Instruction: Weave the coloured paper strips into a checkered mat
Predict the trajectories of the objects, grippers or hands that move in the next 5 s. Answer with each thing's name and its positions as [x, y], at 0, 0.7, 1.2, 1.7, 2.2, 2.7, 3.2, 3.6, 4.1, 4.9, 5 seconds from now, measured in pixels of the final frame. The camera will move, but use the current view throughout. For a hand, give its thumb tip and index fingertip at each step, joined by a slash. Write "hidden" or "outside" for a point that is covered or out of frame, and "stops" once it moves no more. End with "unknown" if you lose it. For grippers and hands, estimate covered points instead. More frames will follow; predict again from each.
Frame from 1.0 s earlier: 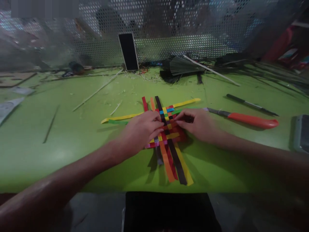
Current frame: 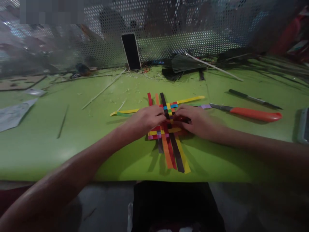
multicoloured woven paper mat: [165, 121] [164, 124] [163, 124] [161, 124] [159, 122] [159, 121] [159, 122] stops
left hand: [164, 120]/[164, 122] [148, 124]/[149, 125] [152, 125]/[156, 123] [156, 129]/[155, 132] [166, 148]/[167, 147] stops

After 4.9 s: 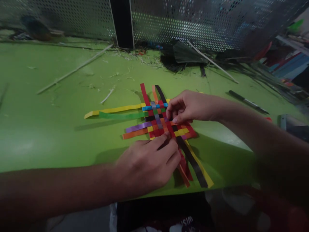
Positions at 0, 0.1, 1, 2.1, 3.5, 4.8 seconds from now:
left hand: [176, 155]/[175, 152] [176, 156]/[175, 152] [163, 137]/[170, 138] [166, 125]/[160, 126] [166, 129]/[157, 130] [161, 134]/[163, 131]
right hand: [172, 124]/[170, 121] [171, 124]/[169, 121] [167, 122]/[166, 121] [175, 118]/[166, 115] [171, 122]/[164, 121] [173, 129]/[164, 125]

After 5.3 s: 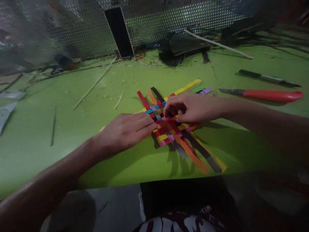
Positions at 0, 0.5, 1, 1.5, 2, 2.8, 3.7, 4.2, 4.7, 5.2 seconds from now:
multicoloured woven paper mat: [167, 121] [169, 116] [166, 118] [165, 115] [164, 107] [163, 117] [161, 117] [161, 115] [162, 113] [162, 116]
left hand: [150, 131]/[157, 128] [153, 126]/[163, 124] [151, 129]/[158, 129] [156, 114]/[155, 117] [135, 148]/[143, 141] [159, 129]/[160, 125] [153, 129]/[154, 126] [151, 128]/[153, 128] [153, 131]/[155, 127] [153, 132]/[155, 129]
right hand: [178, 120]/[167, 118] [191, 115]/[182, 112] [188, 122]/[182, 120] [164, 112]/[158, 118] [162, 106]/[165, 109] [159, 118]/[167, 120] [156, 117]/[165, 118] [160, 121]/[166, 122] [164, 121]/[167, 124] [159, 124]/[167, 127]

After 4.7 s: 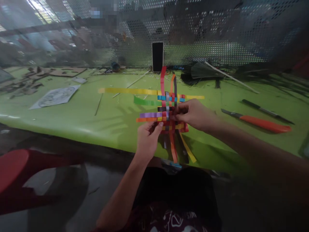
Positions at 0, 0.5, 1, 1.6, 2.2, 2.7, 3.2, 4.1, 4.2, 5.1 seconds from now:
multicoloured woven paper mat: [172, 112] [171, 114] [170, 117] [171, 113] [167, 114] [166, 114] [167, 114] [169, 113] [169, 114] [173, 115]
right hand: [171, 118]/[173, 120] [168, 118]/[172, 121] [174, 120]/[176, 124] [175, 118]/[172, 121] [165, 118]/[172, 117] [169, 118]/[169, 119] [169, 120]/[164, 116] [164, 120]/[166, 120] [165, 120]/[167, 120] [168, 123]/[172, 120]

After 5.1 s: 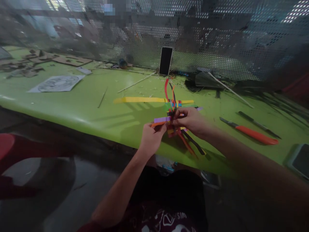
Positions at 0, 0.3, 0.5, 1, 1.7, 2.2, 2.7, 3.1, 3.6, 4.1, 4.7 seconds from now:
multicoloured woven paper mat: [176, 117] [175, 118] [174, 116] [174, 119] [174, 120] [167, 126] [167, 136] [169, 134] [169, 132] stops
left hand: [168, 124]/[169, 124] [169, 123]/[169, 122] [165, 120]/[165, 119] [169, 122]/[167, 119] [170, 122]/[169, 120] [169, 145]/[168, 138] unknown
right hand: [171, 124]/[176, 122] [168, 122]/[175, 118] [169, 119]/[175, 116] [168, 121]/[175, 121] [168, 122]/[174, 122] [176, 139]/[166, 132] [167, 157]/[164, 152] [176, 153]/[171, 153] [180, 146]/[177, 146] [176, 156]/[171, 149] [176, 159]/[173, 151]

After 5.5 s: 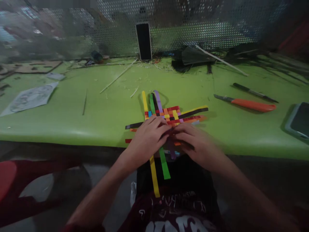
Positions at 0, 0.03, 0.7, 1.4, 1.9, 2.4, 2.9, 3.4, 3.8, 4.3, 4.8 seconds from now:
left hand: [168, 131]/[171, 128] [168, 133]/[171, 130] [165, 142]/[171, 143] [167, 147]/[172, 138] [164, 147]/[173, 138] [165, 145]/[172, 134] [164, 144]/[173, 134] [166, 145]/[172, 136] [180, 145]/[176, 129] [174, 139]/[177, 126] [170, 134]/[173, 122]
right hand: [177, 140]/[170, 141] [176, 140]/[170, 141] [175, 132]/[175, 135] [182, 144]/[172, 136] [181, 149]/[173, 138] [183, 149]/[171, 140] [179, 147]/[170, 140] [182, 150]/[167, 139] [189, 138]/[176, 130] [189, 129]/[176, 128] [190, 131]/[176, 129]

